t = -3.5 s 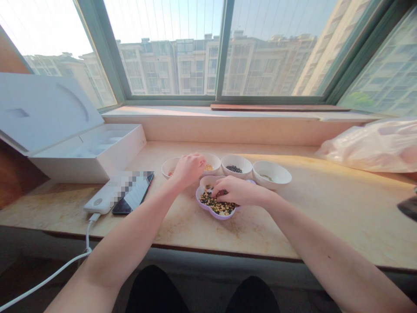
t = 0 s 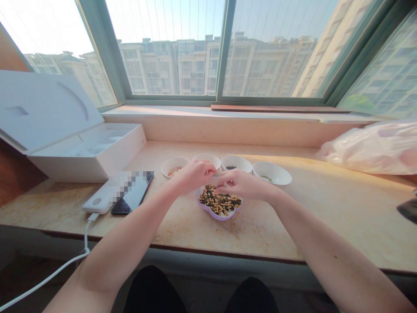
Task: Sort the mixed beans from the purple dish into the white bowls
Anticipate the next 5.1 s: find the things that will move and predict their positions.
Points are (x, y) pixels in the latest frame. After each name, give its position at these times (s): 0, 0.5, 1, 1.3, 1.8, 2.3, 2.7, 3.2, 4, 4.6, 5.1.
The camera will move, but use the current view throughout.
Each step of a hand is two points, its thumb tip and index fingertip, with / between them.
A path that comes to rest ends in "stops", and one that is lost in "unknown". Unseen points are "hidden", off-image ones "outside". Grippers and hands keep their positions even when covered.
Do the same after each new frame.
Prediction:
green mung bean: (214, 190) (264, 169) hidden hidden hidden hidden hidden hidden hidden hidden hidden
yellow soybean: hidden hidden hidden (225, 199) (217, 170) hidden hidden hidden hidden hidden hidden
black bean: hidden hidden hidden hidden hidden hidden hidden hidden (222, 185) (237, 159) hidden
left hand: (212, 174)/(215, 179) (221, 207)/(225, 205) (217, 197)/(224, 206) (216, 197)/(225, 206) (215, 172)/(218, 177) (204, 166)/(209, 165) (211, 175)/(215, 181) (207, 185)/(208, 191) (214, 181)/(218, 187) (222, 208)/(228, 206) (219, 201)/(222, 209)
right hand: (217, 190)/(220, 195) (265, 172)/(264, 175) (265, 175)/(264, 176) (263, 174)/(262, 174) (251, 162)/(251, 165) unknown

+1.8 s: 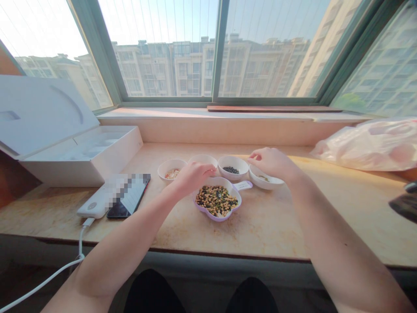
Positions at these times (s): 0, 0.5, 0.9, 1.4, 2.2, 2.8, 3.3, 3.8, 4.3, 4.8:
black bean: hidden hidden hidden hidden (219, 186) (234, 160) hidden hidden hidden hidden
yellow soybean: hidden hidden hidden hidden hidden hidden (221, 202) (221, 189) hidden hidden
left hand: (212, 173)/(215, 177) (201, 166)/(206, 166) (208, 176)/(212, 182) (204, 186)/(205, 192) (212, 182)/(215, 188) (220, 208)/(226, 206) (216, 201)/(219, 210) (218, 189)/(224, 193) (198, 165)/(199, 169) (199, 165)/(201, 171)

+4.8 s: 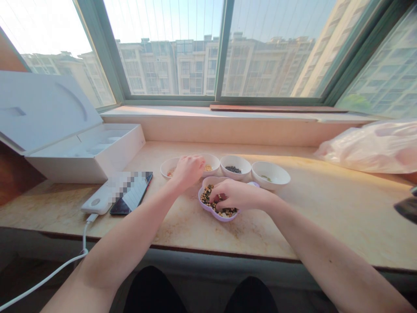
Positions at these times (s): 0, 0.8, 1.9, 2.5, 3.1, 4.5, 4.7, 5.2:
left hand: (201, 164)/(203, 170) (207, 170)/(209, 177) (201, 163)/(202, 170) (204, 166)/(208, 166) (209, 168)/(214, 169) (221, 204)/(222, 204) (221, 180)/(221, 183) (221, 172)/(222, 172)
right hand: (218, 208)/(214, 210) (213, 196)/(210, 202) (222, 210)/(224, 207) (227, 205)/(223, 209) (221, 179)/(217, 178) (230, 166)/(229, 170) (226, 172)/(220, 173) (217, 172)/(219, 179)

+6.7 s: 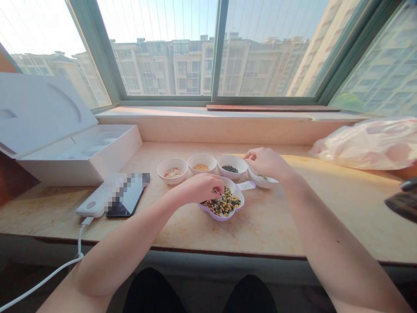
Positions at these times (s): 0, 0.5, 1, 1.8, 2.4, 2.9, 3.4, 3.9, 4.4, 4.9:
black bean: (222, 193) (217, 174) (227, 163) hidden hidden hidden hidden hidden hidden hidden
black bean: hidden hidden hidden hidden (221, 191) (217, 170) (218, 169) (232, 157) hidden hidden
left hand: (219, 196)/(220, 198) (217, 176)/(214, 180) (224, 196)/(221, 192) (216, 200)/(222, 205) (217, 191)/(225, 196) (215, 172)/(221, 168) (217, 178)/(218, 166) (219, 210)/(222, 201) (214, 202)/(221, 205) (217, 193)/(223, 196)
right hand: (248, 162)/(244, 163) (213, 176)/(216, 183) (228, 164)/(225, 166) (232, 165)/(226, 167) (232, 164)/(226, 165) (214, 172)/(218, 180) (217, 171)/(217, 175) (236, 161)/(231, 158) (230, 164)/(227, 163) (229, 163)/(226, 163)

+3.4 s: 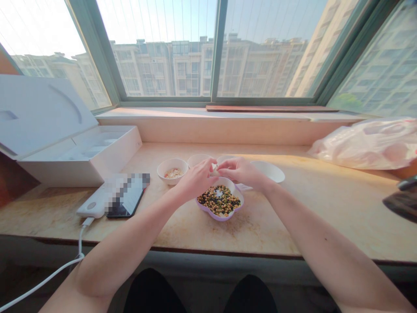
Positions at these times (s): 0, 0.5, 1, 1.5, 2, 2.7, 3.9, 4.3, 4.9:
black bean: (218, 170) (232, 157) hidden hidden hidden hidden hidden hidden hidden
left hand: (216, 178)/(218, 167) (219, 210)/(222, 202) (214, 202)/(221, 205) (217, 194)/(222, 196) (198, 167)/(203, 171) (201, 167)/(203, 175) (215, 198)/(220, 198) (212, 198)/(220, 203) (214, 199)/(219, 204)
right hand: (217, 171)/(216, 175) (235, 161)/(230, 158) (230, 164)/(226, 163) (229, 164)/(225, 164) (212, 209)/(200, 198) (212, 200)/(209, 202) (232, 162)/(228, 163) (228, 163)/(227, 162) (228, 163)/(226, 162)

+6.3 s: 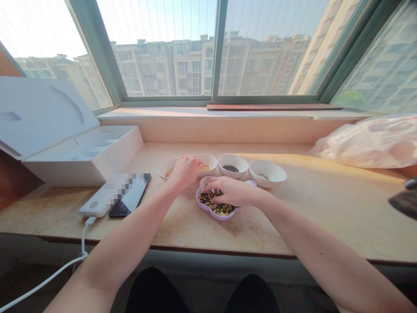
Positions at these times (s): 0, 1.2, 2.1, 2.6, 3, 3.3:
black bean: hidden hidden hidden hidden (213, 186) (221, 164)
left hand: (198, 165)/(199, 173) (206, 166)/(209, 170) (198, 163)/(200, 170) (197, 163)/(198, 169) (202, 165)/(206, 166) (217, 173)/(222, 172)
right hand: (213, 202)/(206, 202) (214, 185)/(214, 185) (221, 197)/(212, 198) unknown

